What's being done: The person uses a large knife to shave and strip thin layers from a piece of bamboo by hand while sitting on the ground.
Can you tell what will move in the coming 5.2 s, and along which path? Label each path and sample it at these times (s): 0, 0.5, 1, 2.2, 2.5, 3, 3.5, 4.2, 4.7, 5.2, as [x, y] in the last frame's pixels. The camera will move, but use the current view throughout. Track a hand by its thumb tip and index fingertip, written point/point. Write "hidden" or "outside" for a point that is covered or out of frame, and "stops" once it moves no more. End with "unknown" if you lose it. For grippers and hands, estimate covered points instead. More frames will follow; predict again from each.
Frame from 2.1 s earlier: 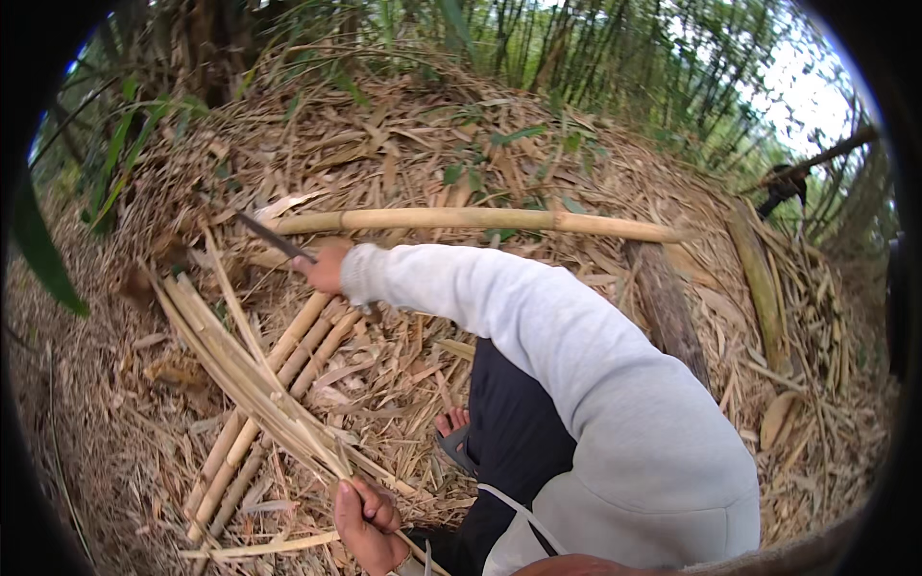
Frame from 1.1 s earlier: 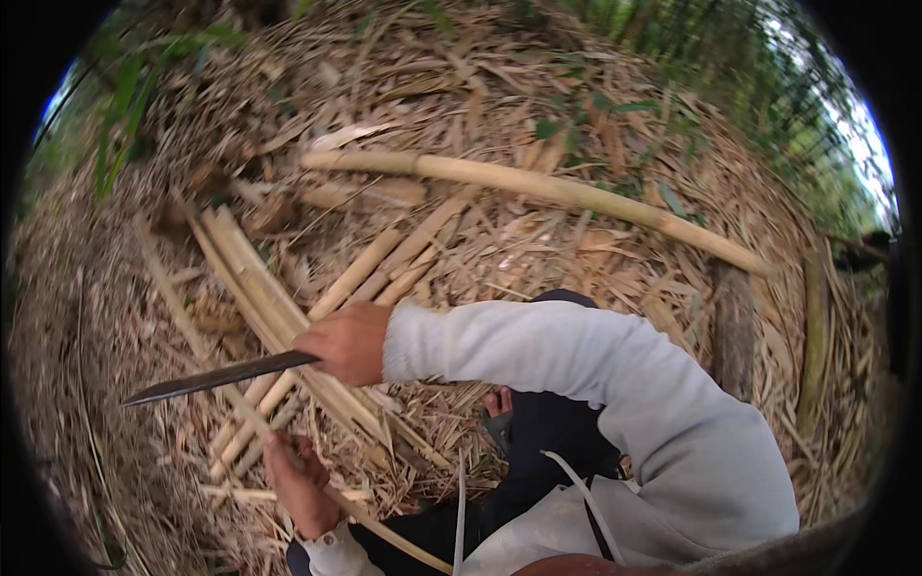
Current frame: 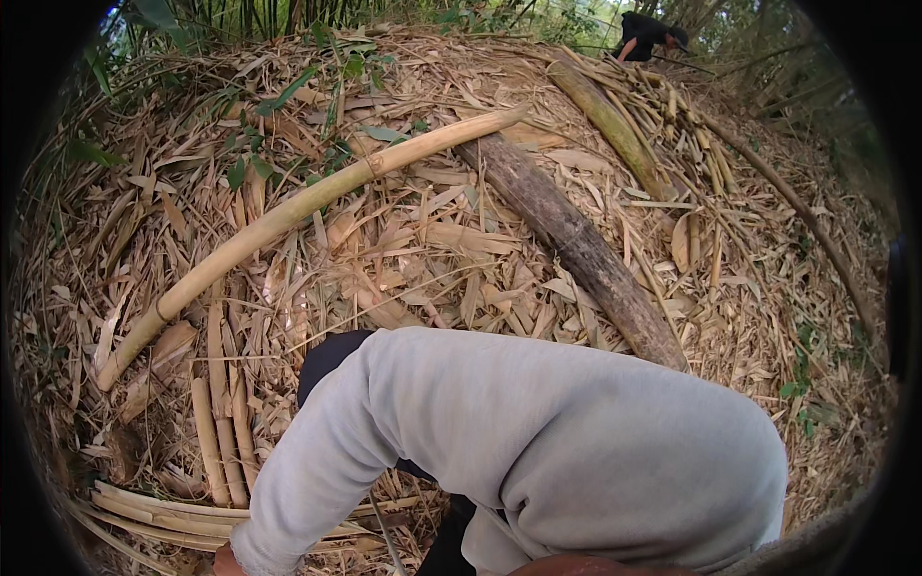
large knife with wooden handle: outside outside outside outside outside outside outside [138, 529] [103, 431] outside
long split bamboo strip: [132, 553] [191, 571] outside outside outside outside outside outside outside outside
left hand: [262, 572]/[275, 564] [254, 537]/[275, 529] outside outside outside outside outside outside outside outside
right hand: outside/[269, 574] outside/[266, 564] outside/[264, 540] outside/[277, 564] outside/[273, 562] outside/[232, 545] outside/[230, 550] [173, 541]/[167, 490] [103, 432]/[142, 438] outside/[211, 556]

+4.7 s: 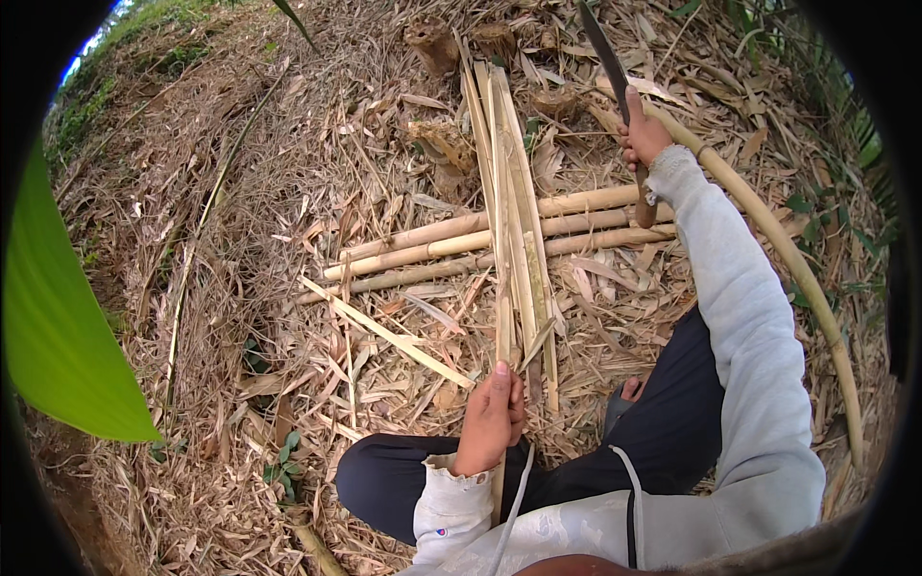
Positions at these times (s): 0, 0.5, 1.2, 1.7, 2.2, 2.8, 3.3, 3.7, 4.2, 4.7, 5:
large knife with wooden handle: [621, 89] [520, 117] [465, 212] [461, 276] [455, 249] [496, 139] [528, 102] [502, 151] [486, 54] [542, 253] [461, 86]
long split bamboo strip: [504, 295] [507, 296] [467, 256] [446, 254] [452, 266] [464, 262] [446, 251] [480, 248] [485, 436] [479, 279] [479, 344]
left hand: [500, 364]/[519, 398] [494, 351]/[512, 379] [455, 306]/[472, 336] [446, 304]/[459, 330] [453, 304]/[462, 333] [453, 304]/[463, 335] [441, 299]/[456, 324] [471, 285]/[494, 303] [489, 286]/[509, 307] [483, 290]/[502, 309] unknown
right hand: [623, 89]/[623, 133] [542, 153]/[562, 193] [498, 254]/[529, 225] [490, 252]/[520, 220] [494, 261]/[522, 230] [511, 186]/[539, 181] [545, 126]/[558, 164] [483, 180]/[498, 203] [507, 167]/[516, 177] [486, 198]/[495, 203] [488, 198]/[495, 198]

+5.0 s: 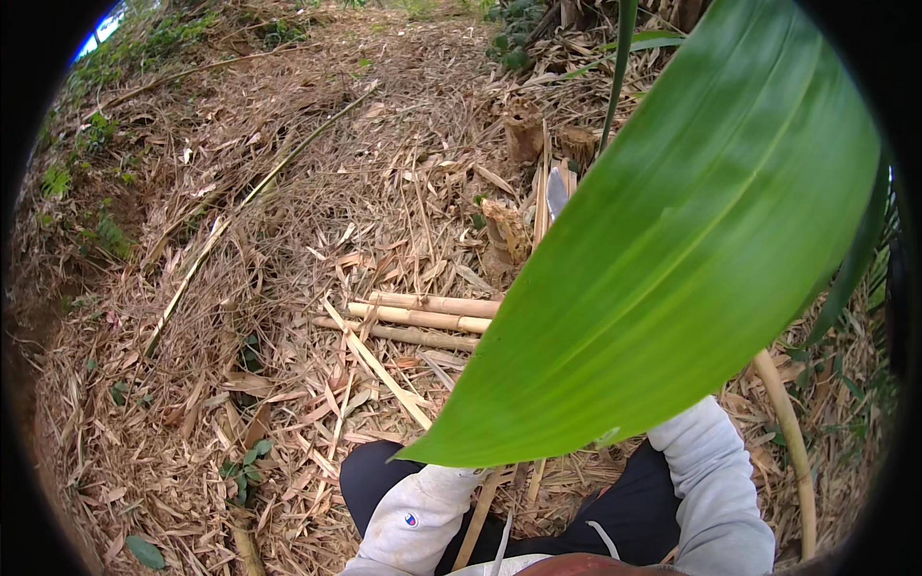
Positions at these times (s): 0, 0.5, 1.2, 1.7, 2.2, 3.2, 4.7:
large knife with wooden handle: [558, 194] hidden hidden hidden [572, 291] [497, 367] [525, 283]
long split bamboo strip: [503, 425] [473, 507] [489, 505] [488, 503] [525, 347] [505, 347] [502, 357]
right hand: [548, 301]/[550, 302] [546, 305]/[548, 308] [561, 282]/[559, 294] [544, 304]/[548, 301] [556, 279]/[546, 298] [524, 362]/[549, 343] [544, 304]/[566, 305]

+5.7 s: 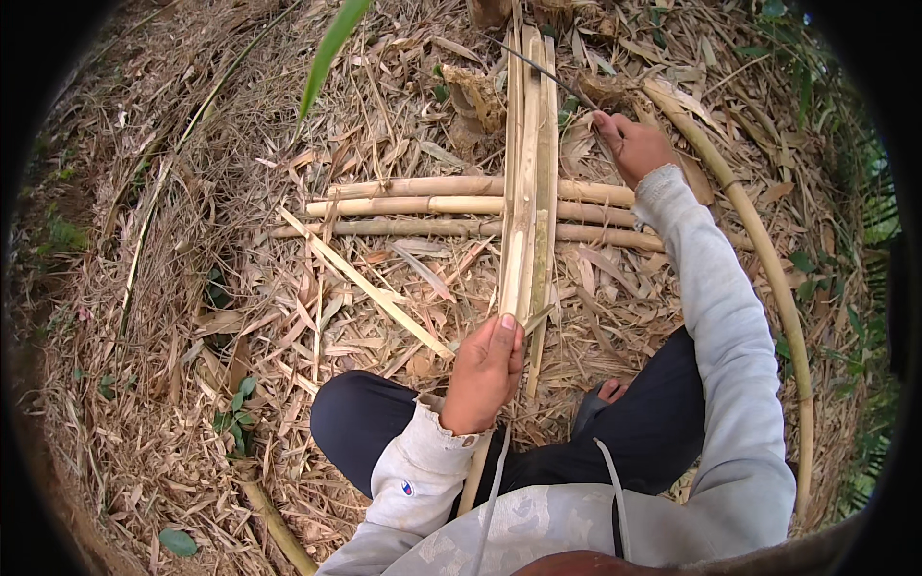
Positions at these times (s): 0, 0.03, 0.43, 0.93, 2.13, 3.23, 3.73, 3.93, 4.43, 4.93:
large knife with wooden handle: [571, 91] [572, 96] [541, 162] [584, 228] [481, 285] [495, 294] [569, 153] [505, 233] [515, 267] [568, 166]
long split bamboo strip: [517, 259] [517, 262] [489, 231] [516, 260] [499, 259] [513, 255] [515, 274] [505, 274] [509, 294] [515, 285]
left hand: [504, 315]/[514, 345] [506, 317]/[515, 347] [480, 283]/[496, 300] [488, 324]/[504, 345] [493, 299]/[509, 321] [502, 308]/[522, 335] [506, 314]/[520, 350] [493, 313]/[509, 344] [499, 330]/[509, 364] [502, 332]/[510, 367]
right hand: [585, 130]/[603, 144] [588, 130]/[606, 145] [529, 171]/[557, 192] [564, 126]/[551, 152] [523, 308]/[547, 283] [521, 319]/[552, 276] [567, 199]/[596, 203] [538, 261]/[566, 256] [538, 265]/[565, 247] [574, 178]/[599, 195]

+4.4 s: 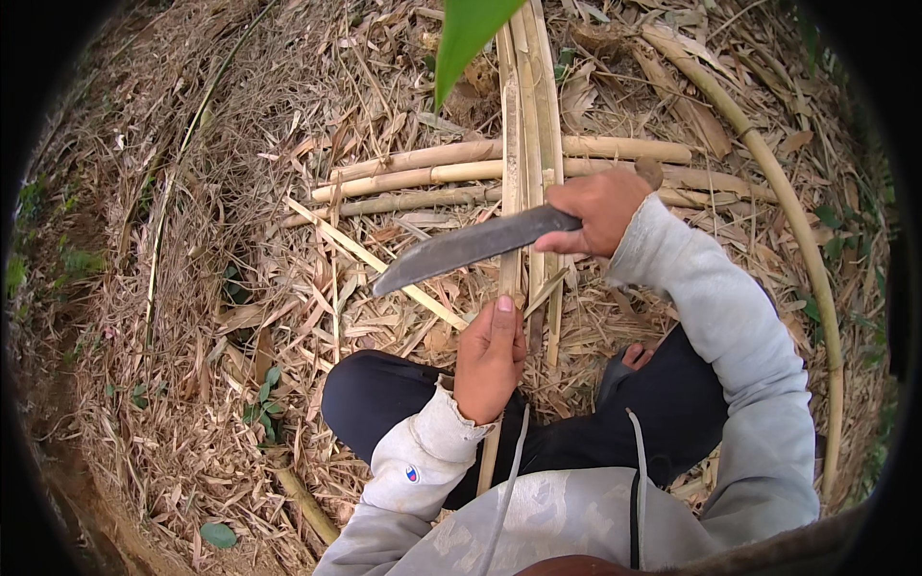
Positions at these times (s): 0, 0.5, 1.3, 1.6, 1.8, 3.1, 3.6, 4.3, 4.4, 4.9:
large knife with wooden handle: [519, 229] [567, 114] [623, 201] [632, 189] [631, 190] [493, 271] [527, 101] [526, 116] [526, 119] [534, 141]
long split bamboo strip: [511, 259] [516, 249] [553, 252] [570, 253] [549, 250] [490, 240] [511, 255] [515, 247] [513, 249] [507, 249]
left hand: [502, 299]/[516, 335] [504, 301]/[516, 338] [540, 298]/[555, 317] [544, 306]/[558, 332] [528, 297]/[546, 323] [480, 289]/[503, 314] [495, 302]/[516, 335] [501, 301]/[521, 331] [505, 301]/[518, 329] [502, 303]/[510, 335]
right hand: [540, 225]/[575, 203] [572, 126]/[608, 144] [574, 109]/[608, 145] [597, 89]/[620, 125] [607, 81]/[602, 129] [507, 269]/[549, 242] [548, 119]/[591, 148] [571, 92]/[607, 139] [547, 139]/[589, 171] [537, 191]/[578, 192]

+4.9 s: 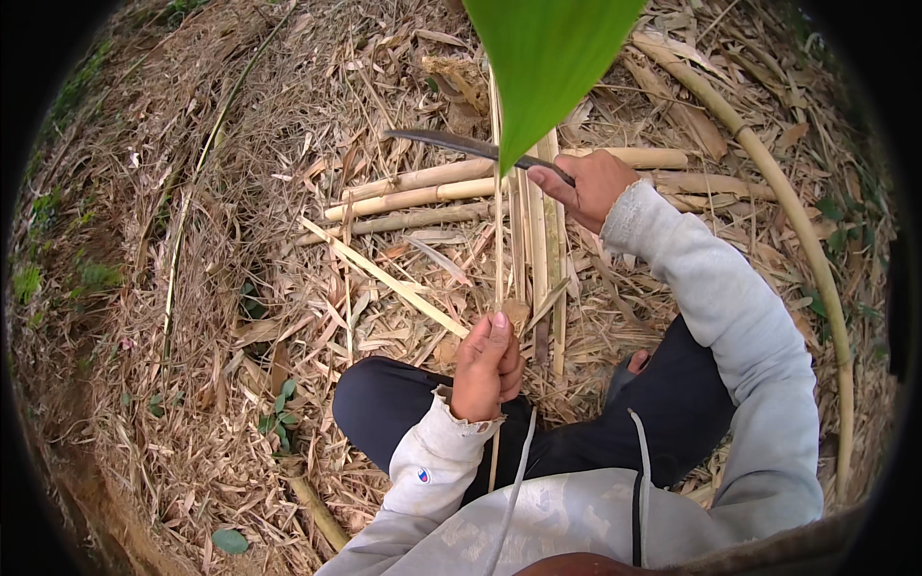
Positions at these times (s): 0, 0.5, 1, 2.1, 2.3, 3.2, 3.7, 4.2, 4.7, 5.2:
large knife with wooden handle: [519, 160] [526, 150] [534, 141] [512, 182] [472, 118] [549, 137] [594, 152] [612, 119] [484, 319] [490, 289]
long split bamboo strip: [498, 262] [512, 271] [499, 271] [512, 281] [517, 279] [543, 287] [525, 285] [524, 282] [500, 280] [488, 268]
left hand: [495, 312]/[504, 342] [503, 318]/[510, 351] [499, 325]/[506, 356] [513, 330]/[515, 362] [517, 331]/[520, 362] [519, 335]/[528, 371] [502, 321]/[544, 351] [503, 324]/[534, 356] [487, 330]/[515, 339] [486, 320]/[505, 338]
right hand: [522, 207]/[564, 205] [547, 166]/[586, 171] [550, 164]/[590, 182] [530, 172]/[577, 183] [537, 166]/[578, 179] [586, 92]/[626, 135] [547, 125]/[548, 157] [569, 109]/[572, 151] [499, 340]/[546, 309] [505, 321]/[552, 288]

